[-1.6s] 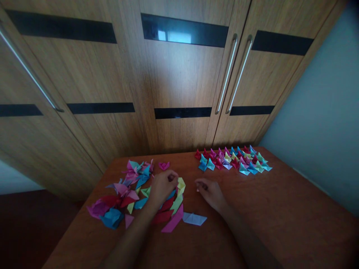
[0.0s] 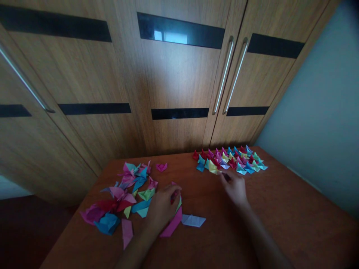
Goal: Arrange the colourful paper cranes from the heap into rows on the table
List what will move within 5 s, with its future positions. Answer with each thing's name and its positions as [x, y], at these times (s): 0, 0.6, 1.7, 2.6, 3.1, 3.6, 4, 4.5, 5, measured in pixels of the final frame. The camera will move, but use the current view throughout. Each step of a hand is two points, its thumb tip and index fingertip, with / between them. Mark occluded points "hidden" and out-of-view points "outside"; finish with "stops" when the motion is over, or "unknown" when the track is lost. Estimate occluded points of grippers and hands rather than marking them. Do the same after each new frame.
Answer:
yellow paper boat: [213, 168] [232, 170] stops
magenta paper boat: [162, 167] [162, 167] [167, 166] [216, 172] [228, 176] [228, 175] [228, 174] [224, 173] [224, 173]
flat lavender folded paper: [194, 220] [194, 220] [194, 220] [194, 220] [194, 220] [194, 220] [194, 220] [191, 221] [181, 206]
flat yellow-green folded paper: [179, 204] [179, 204] [179, 204] [179, 204] [179, 204] [179, 204] [179, 204] [179, 204] [170, 204]
blue origami flower: [108, 223] [108, 223] [108, 223] [108, 223] [108, 223] [108, 223] [108, 223] [108, 223] [98, 221]
magenta origami flower: [92, 214] [92, 214] [92, 214] [92, 214] [92, 214] [92, 214] [92, 214] [92, 214] [99, 209]
left hand: [178, 194]/[183, 194] [176, 203]/[181, 204] [166, 170]/[164, 165] [213, 174]/[214, 175] [230, 178]/[229, 174] [232, 177]/[229, 172] [229, 176]/[227, 177] [148, 205]/[152, 188] [107, 213]/[99, 201]
right hand: [220, 174]/[218, 173] [237, 175]/[238, 178] [209, 185]/[209, 191] [209, 198]/[206, 200] [211, 201]/[206, 201] [212, 202]/[209, 204] [212, 203]/[210, 206] [189, 221]/[185, 208] [178, 208]/[174, 195]

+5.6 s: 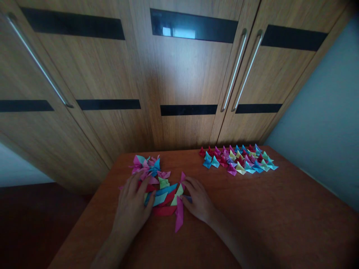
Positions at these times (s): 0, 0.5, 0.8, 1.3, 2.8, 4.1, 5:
light green paper boat: [163, 182] [169, 181] [178, 183] [181, 187] [203, 185] [208, 183] [219, 174]
pink paper boat: [164, 175] [171, 172] [174, 168] stops
flat magenta folded paper: [179, 214] [179, 215] [181, 221] [179, 227] stops
flat lavender folded paper: [187, 199] [188, 202] [188, 203] [188, 207] [185, 209] stops
flat yellow-green folded paper: [177, 195] [178, 195] [180, 202] [177, 206] stops
flat deep pink folded paper: [183, 178] [183, 179] [188, 186] [189, 187] hidden [182, 183] [182, 183]
flat blue folded paper: [168, 190] [171, 188] [176, 194] [174, 195] hidden [174, 190] [174, 190]
blue origami flower: [125, 200] [134, 196] [132, 200] stops
left hand: [153, 190]/[151, 177] [166, 179]/[171, 170] [174, 183]/[180, 174] [174, 180]/[178, 181] [197, 180]/[197, 183] [206, 190]/[207, 192] [230, 175]/[228, 175]
right hand: [183, 197]/[181, 182] [186, 195]/[182, 182] [188, 193]/[184, 179] [189, 193]/[183, 181] [221, 185]/[215, 185] [220, 192]/[215, 194] [216, 195]/[213, 199]

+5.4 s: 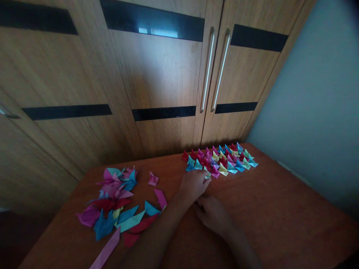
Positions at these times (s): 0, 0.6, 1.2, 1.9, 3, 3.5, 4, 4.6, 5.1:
pink paper boat: [153, 179] [153, 179] [152, 183] [158, 195] [160, 195] [195, 182] [195, 180] stops
left hand: [209, 181]/[207, 181] [140, 221]/[148, 222] [150, 199]/[153, 191] [144, 201]/[148, 197] [153, 205]/[155, 203] [196, 181]/[196, 184] [200, 180]/[200, 181] [188, 184]/[191, 182] outside/[128, 256]
right hand: [198, 206]/[195, 211] [171, 223]/[163, 222] [169, 204]/[164, 207] [171, 197]/[168, 199] [169, 209]/[164, 212] [165, 218]/[160, 217] [165, 219]/[158, 214] unknown

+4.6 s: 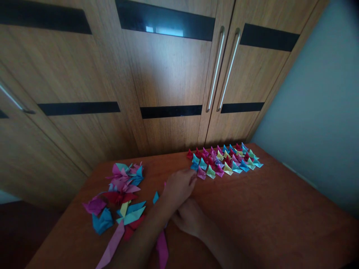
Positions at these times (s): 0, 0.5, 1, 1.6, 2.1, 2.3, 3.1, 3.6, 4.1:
flat magenta folded paper: [162, 250] [162, 250] [162, 250] [162, 250] [164, 252] [164, 253] [163, 244] [166, 234] [162, 212]
flat lavender folded paper: [165, 224] [165, 224] [170, 221] [170, 220] [169, 220] [170, 220] [166, 212] [166, 209] [170, 200]
flat yellow-green folded paper: [152, 225] [152, 225] [152, 225] [152, 225] [153, 225] [154, 224] [153, 215] [155, 206] [154, 199]
flat deep pink folded paper: [166, 194] [166, 194] [166, 194] [166, 194] [166, 194] [166, 194] [164, 193] [163, 192] [165, 185]
flat blue folded paper: [156, 197] [156, 197] [156, 197] [156, 197] [156, 197] [156, 197] [146, 201] [139, 195] [139, 195]
flat red folded paper: [140, 224] [140, 224] [140, 224] [140, 224] [140, 224] [140, 224] [143, 216] [146, 211] hidden
left hand: [195, 181]/[197, 179] [127, 264]/[137, 245] [135, 264]/[146, 245] [126, 261]/[134, 240] [134, 257]/[142, 236] [134, 256]/[143, 236] [133, 258]/[143, 236] [162, 251]/[171, 221] [153, 222]/[154, 200]

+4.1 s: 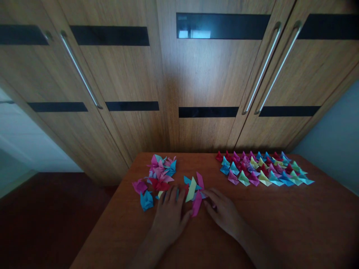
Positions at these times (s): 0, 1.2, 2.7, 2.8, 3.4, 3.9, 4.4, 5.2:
flat magenta folded paper: [197, 203] [201, 205] [250, 201] [248, 201] [240, 189] stops
flat yellow-green folded paper: [191, 190] [200, 188] stops
left hand: [188, 211]/[189, 191] [196, 208]/[199, 196] [190, 203]/[195, 204] [190, 203]/[195, 203] [190, 204]/[195, 203] [190, 204]/[196, 204] [188, 202]/[194, 202] [190, 200]/[197, 198]
right hand: [208, 203]/[200, 194] [206, 208]/[202, 207] [259, 201]/[260, 197] [255, 209]/[252, 200] [236, 202]/[239, 189] [235, 202]/[238, 191] [228, 204]/[227, 189] [207, 194]/[205, 178]

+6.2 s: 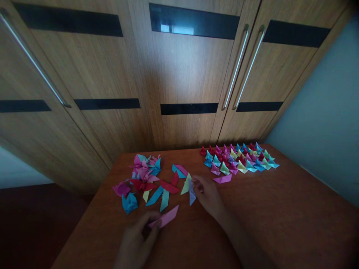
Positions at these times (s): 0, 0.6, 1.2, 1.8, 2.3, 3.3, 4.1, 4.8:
flat light pink folded paper: [165, 218] [222, 186] [232, 190] [227, 183] stops
flat lavender folded paper: [192, 194] [192, 192] [192, 191] [192, 191] [192, 191] [245, 178] stops
left hand: [159, 222]/[161, 220] [212, 190]/[221, 190] [228, 206]/[235, 197] [238, 212]/[238, 194] [191, 208]/[198, 211] [191, 211]/[198, 213] [191, 211]/[197, 214] [171, 202]/[174, 189]
right hand: [195, 187]/[191, 180] [220, 201]/[214, 201] [240, 197]/[236, 202] [241, 198]/[236, 200] [205, 195]/[202, 188] [249, 177]/[254, 173] [243, 188]/[242, 179] [224, 188]/[221, 176]

